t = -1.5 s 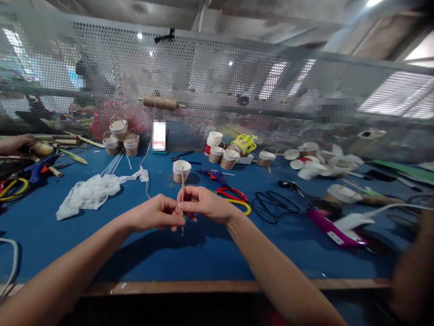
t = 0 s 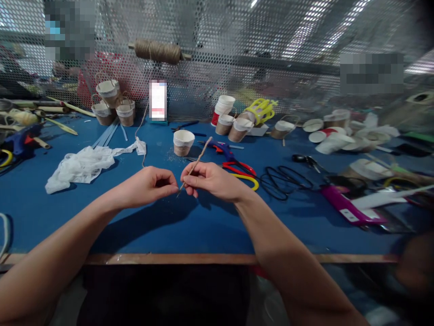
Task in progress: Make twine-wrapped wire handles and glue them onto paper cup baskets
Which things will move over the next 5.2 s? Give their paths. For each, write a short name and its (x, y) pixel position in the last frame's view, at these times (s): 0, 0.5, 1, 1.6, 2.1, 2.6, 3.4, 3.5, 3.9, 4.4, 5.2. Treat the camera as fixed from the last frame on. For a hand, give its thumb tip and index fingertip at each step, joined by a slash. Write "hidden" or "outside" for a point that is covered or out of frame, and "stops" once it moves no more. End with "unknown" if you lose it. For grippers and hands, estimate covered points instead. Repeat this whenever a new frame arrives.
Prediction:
twine-wrapped wire: (194, 167) (192, 166) (192, 165) (191, 164) (192, 162) (193, 161) (195, 156) stops
right hand: (182, 179)/(183, 180) (180, 179)/(185, 183) (178, 178)/(185, 184) (176, 178)/(185, 184) (176, 174)/(186, 183) (177, 170)/(189, 181) (179, 172)/(183, 178) (180, 171)/(184, 178) (179, 172)/(183, 179) (173, 176)/(183, 183) (178, 172)/(184, 179)

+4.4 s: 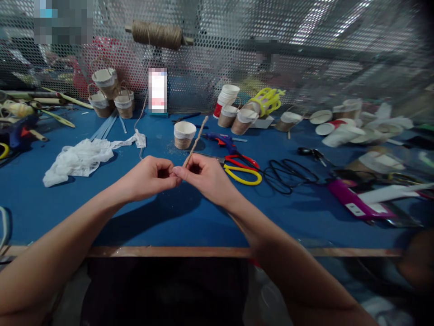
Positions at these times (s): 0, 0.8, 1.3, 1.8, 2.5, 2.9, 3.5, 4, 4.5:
left hand: (182, 179)/(171, 185) (175, 176)/(174, 181) (177, 177)/(172, 184) (180, 177)/(170, 185) (175, 177)/(172, 181) (176, 178)/(172, 182) (177, 179)/(169, 184) (174, 176)/(165, 182) (172, 174)/(171, 178)
right hand: (173, 168)/(183, 176) (178, 165)/(185, 172) (179, 165)/(190, 173) (176, 169)/(177, 172) (180, 162)/(186, 170) (179, 163)/(189, 172) (176, 167)/(186, 176) (174, 167)/(177, 172) (179, 165)/(181, 170)

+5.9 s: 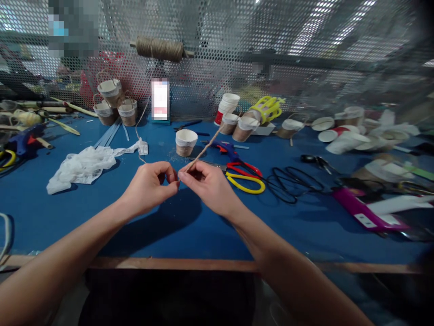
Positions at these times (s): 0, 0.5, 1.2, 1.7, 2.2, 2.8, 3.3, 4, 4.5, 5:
twine-wrapped wire: (201, 153) (204, 153) (200, 152) (198, 154) (201, 156) (207, 165) (197, 170) (189, 187) (203, 205) (200, 199)
strand of jute twine: (140, 156) (143, 140) (147, 147) (149, 150) (150, 150) (143, 137) (142, 134) (145, 138) (145, 138) (163, 144)
left hand: (177, 183)/(172, 187) (176, 176)/(174, 182) (177, 187)/(177, 184) (183, 185)/(176, 186) (176, 180)/(177, 177) (172, 176)/(178, 171) (168, 179)/(175, 171) (172, 187)/(181, 176) (174, 180)/(184, 169) (178, 171)/(170, 172)
right hand: (178, 174)/(179, 176) (184, 168)/(188, 174) (183, 169)/(192, 178) (181, 169)/(192, 180) (180, 169)/(188, 179) (176, 179)/(178, 182) (181, 176)/(191, 188) (177, 192)/(174, 193) (178, 189)/(174, 184) (180, 172)/(177, 168)

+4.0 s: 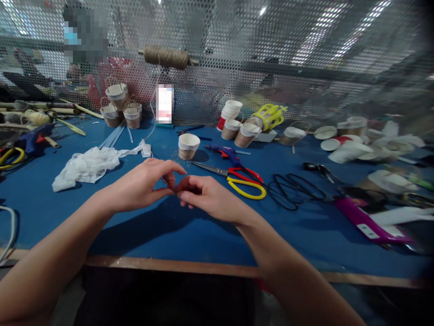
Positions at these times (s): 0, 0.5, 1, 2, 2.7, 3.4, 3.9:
twine-wrapped wire: (190, 189) (204, 208) (201, 202) (169, 201) (180, 175) (177, 172) (145, 191)
strand of jute twine: (149, 140) (150, 141) (166, 147) (159, 142) (169, 146) (172, 150) (176, 148)
left hand: (174, 189)/(183, 178) (176, 182)/(186, 171) (180, 173)/(173, 174) (179, 169)/(174, 170) (182, 176)/(181, 176) (179, 174)/(176, 174) (172, 169)/(169, 168)
right hand: (179, 194)/(175, 195) (179, 191)/(175, 186) (182, 174)/(179, 171) (181, 177)/(181, 169) (188, 170)/(189, 175) (185, 168)/(185, 177) (242, 183)/(235, 177)

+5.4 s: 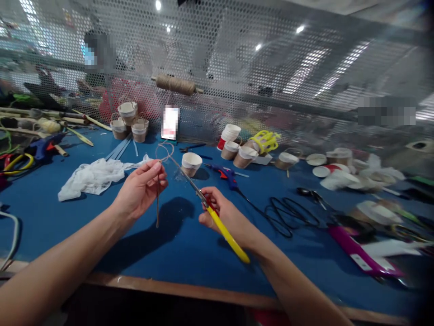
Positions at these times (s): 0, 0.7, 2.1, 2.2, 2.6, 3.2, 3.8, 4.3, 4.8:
twine-wrapped wire: (158, 195) (163, 201) (157, 192) (159, 196) (160, 209) (158, 208) (160, 193) stops
blue hot glue gun: (227, 173) (227, 173) (227, 173) (227, 173) (225, 175) (250, 157) (236, 180) (225, 199) (222, 201)
scissors with red and yellow handles: (208, 207) (199, 208) (195, 209) (195, 210) (197, 215) stops
strand of jute twine: (165, 148) (167, 154) (165, 159) stops
left hand: (162, 165)/(162, 165) (170, 173)/(169, 173) (178, 181)/(175, 180) (180, 186)/(177, 186) (187, 195)/(182, 194) (185, 193)/(179, 190) (179, 187)/(175, 186) (174, 184)/(172, 183) (175, 183)/(172, 182)
right hand: (195, 218)/(199, 197) (187, 217)/(185, 202) (194, 216)/(195, 197) (196, 220)/(193, 200) (224, 179)/(228, 178) (244, 171)/(243, 169) (224, 194)/(217, 194) (208, 206)/(207, 208) (210, 212)/(203, 204)

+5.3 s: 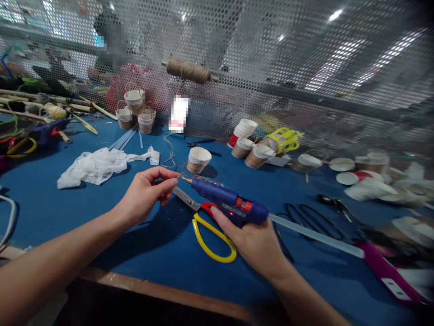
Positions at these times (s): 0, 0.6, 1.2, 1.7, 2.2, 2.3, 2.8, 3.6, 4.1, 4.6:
twine-wrapped wire: (159, 188) (159, 188) (159, 189) (157, 200) (157, 206) (156, 207) (158, 209) (172, 208) (171, 209) (161, 223)
blue hot glue gun: (231, 203) (231, 202) (231, 202) (246, 185) (259, 173) (254, 170) (240, 177) (250, 185) stops
left hand: (179, 180)/(178, 178) (179, 179)/(177, 178) (180, 180)/(179, 178) (180, 180)/(178, 178) (179, 182)/(177, 179) (180, 182)/(177, 180) (181, 186)/(180, 183) (190, 196)/(187, 193) (189, 197)/(186, 196) (185, 196)/(186, 192)
right hand: (220, 217)/(206, 208) (221, 216)/(207, 207) (218, 213)/(210, 205) (228, 193)/(225, 202) (245, 172)/(247, 181) (245, 172)/(246, 181) (242, 173)/(241, 174) (210, 188)/(191, 196) (209, 189)/(191, 196) (201, 193)/(203, 206)

